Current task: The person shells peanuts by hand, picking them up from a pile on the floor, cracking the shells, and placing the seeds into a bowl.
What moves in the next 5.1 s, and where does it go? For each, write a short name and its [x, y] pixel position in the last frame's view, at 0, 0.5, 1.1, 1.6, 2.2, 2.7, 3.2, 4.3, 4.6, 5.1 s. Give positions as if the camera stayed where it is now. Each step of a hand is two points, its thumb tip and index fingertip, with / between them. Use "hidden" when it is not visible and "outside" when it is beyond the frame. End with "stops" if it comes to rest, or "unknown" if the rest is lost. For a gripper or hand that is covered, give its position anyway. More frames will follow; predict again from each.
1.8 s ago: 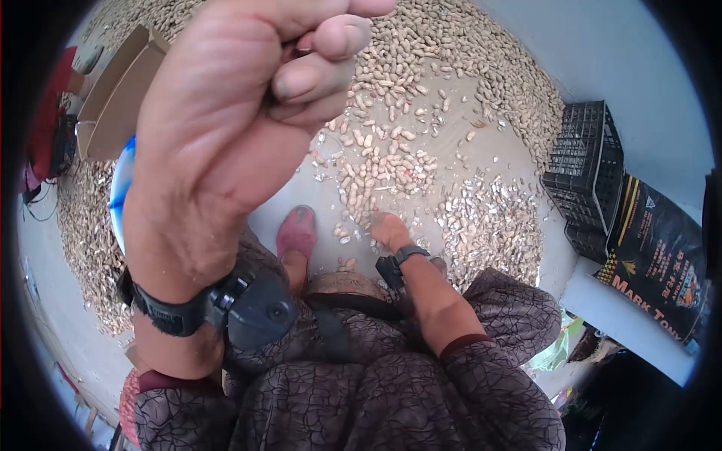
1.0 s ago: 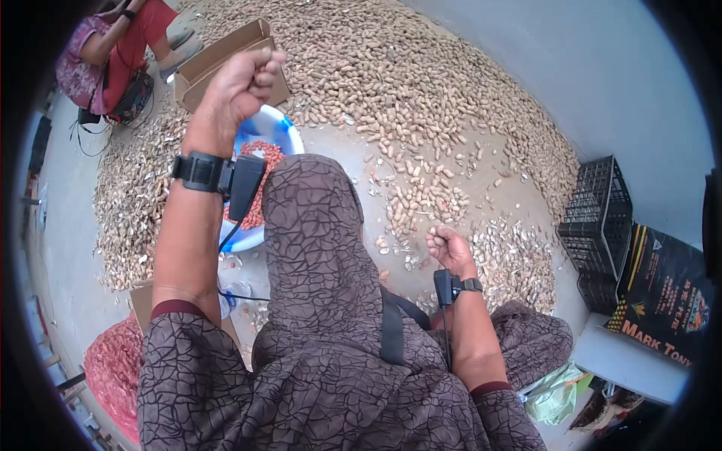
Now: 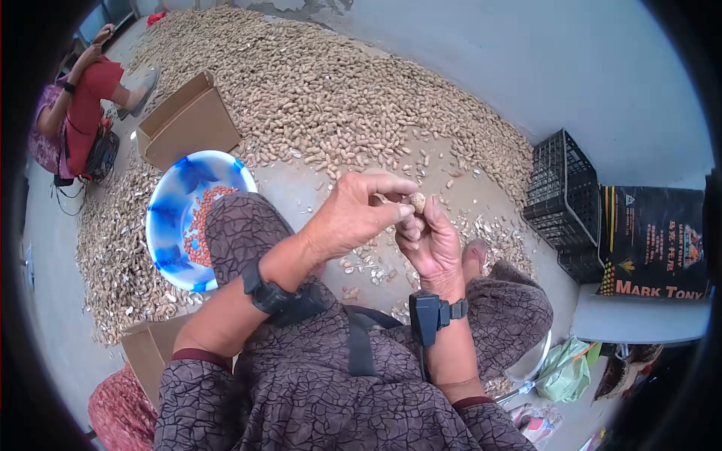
peanut in shell: [417, 202] [429, 160] [409, 198] [417, 202] [407, 205] [408, 202] [412, 207] [406, 192] stops
left hand: [406, 211]/[415, 191] [438, 161]/[447, 160] [414, 210]/[422, 190] [418, 219]/[420, 202] [413, 222]/[419, 203] [412, 216]/[419, 200] [414, 222]/[423, 204] [400, 189]/[412, 190] [395, 186]/[409, 190] [402, 187]/[412, 186]
right hand: [433, 198]/[411, 201] [466, 181]/[436, 179] [407, 205]/[391, 191] [411, 202]/[400, 192] [401, 205]/[393, 204] [408, 204]/[394, 200] [404, 214]/[395, 205] [410, 193]/[408, 200] [410, 194]/[409, 198] [429, 195]/[426, 198]

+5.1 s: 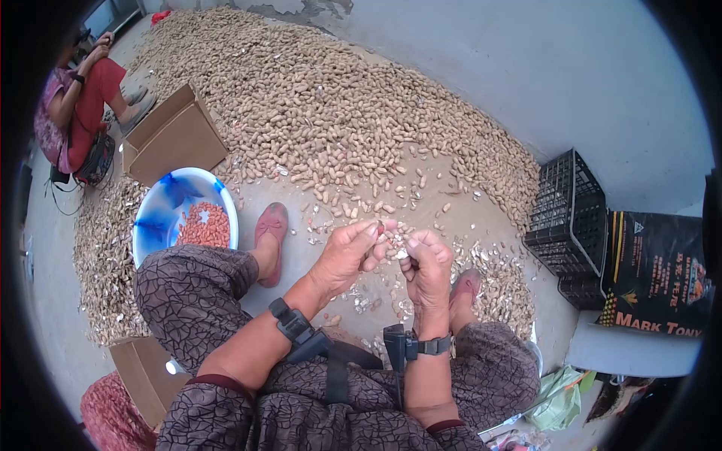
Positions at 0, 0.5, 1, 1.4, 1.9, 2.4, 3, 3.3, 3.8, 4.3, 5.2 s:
peanut in shell: [381, 229] [389, 247] [387, 249] [394, 252] [390, 252] hidden hidden hidden hidden hidden hidden
left hand: [378, 229]/[393, 226] [382, 238]/[399, 242] [383, 243]/[394, 249] [387, 258]/[393, 260] [382, 249]/[383, 254] [387, 262]/[398, 260] [394, 258]/[402, 258] [386, 245]/[395, 249] [396, 252]/[411, 248] [396, 257]/[408, 260] [391, 250]/[405, 251]
right hand: [410, 240]/[406, 242] [395, 251]/[388, 245] [387, 257]/[387, 251] [395, 264]/[397, 253] [395, 261]/[395, 251] [432, 248]/[421, 265] [409, 245]/[389, 249] [399, 254]/[396, 246] [399, 261]/[397, 235] [386, 265]/[383, 250] [393, 256]/[390, 240]

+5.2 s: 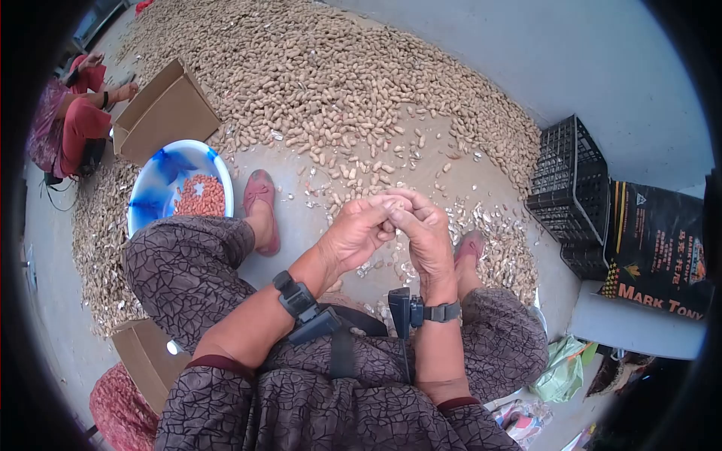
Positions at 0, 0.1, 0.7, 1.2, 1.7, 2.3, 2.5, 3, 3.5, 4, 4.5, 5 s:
peanut in shell: [396, 205] [390, 199] [393, 182] [424, 201] hidden hidden hidden hidden hidden hidden hidden hidden
left hand: [392, 204]/[406, 205] [383, 191]/[398, 193] [390, 177]/[404, 183] [416, 198]/[433, 199] [500, 176]/[507, 180] [403, 202]/[409, 204] [398, 199]/[405, 202] [394, 200]/[399, 202] [393, 209]/[398, 212] [390, 207]/[395, 211] [394, 203]/[401, 205] [487, 228]/[494, 222]
right hand: [394, 209]/[391, 193] [403, 205]/[399, 190] [435, 226]/[422, 227] [474, 227]/[462, 224] [549, 178]/[542, 174] [441, 248]/[440, 246] [432, 250]/[429, 248] [438, 246]/[438, 247] [453, 238]/[457, 237] [440, 246]/[439, 245] [429, 247]/[428, 250] [541, 219]/[533, 226]

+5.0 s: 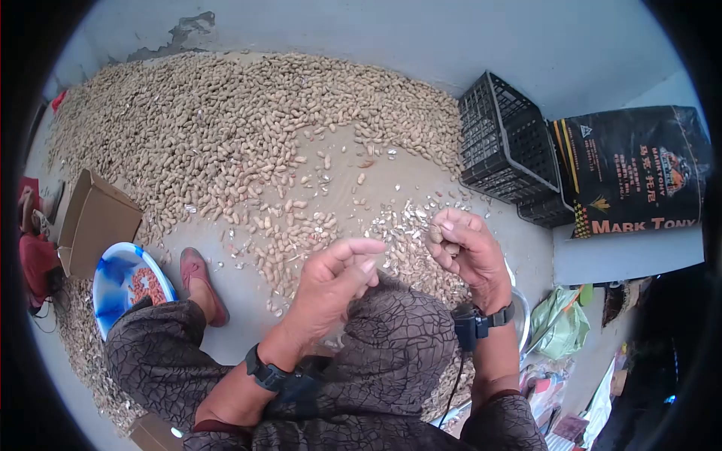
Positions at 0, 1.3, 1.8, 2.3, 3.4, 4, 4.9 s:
peanut in shell: [437, 235] [331, 257] [334, 265] hidden hidden hidden hidden
left hand: [371, 265]/[382, 251] [325, 258]/[332, 248] [333, 266]/[342, 247] [338, 263]/[348, 276] [336, 272]/[338, 269] [338, 266]/[347, 271] [276, 266]/[290, 280]
right hand: [445, 223]/[439, 234] [342, 253]/[337, 256] [342, 261]/[335, 261] [411, 237]/[425, 257] [344, 268]/[345, 278] [352, 264]/[351, 271] [389, 270]/[401, 262]

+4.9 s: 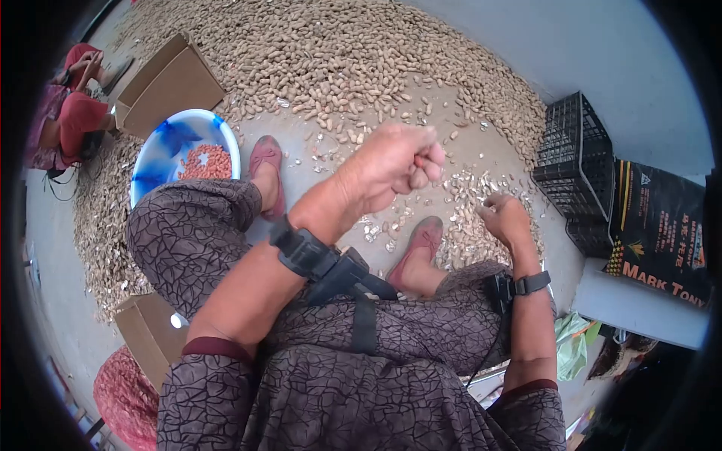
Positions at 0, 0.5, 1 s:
left hand: [433, 145]/[439, 163] [354, 134]/[365, 151] [344, 135]/[354, 146]
right hand: [479, 210]/[489, 208] [386, 229]/[394, 228] [384, 250]/[383, 244]

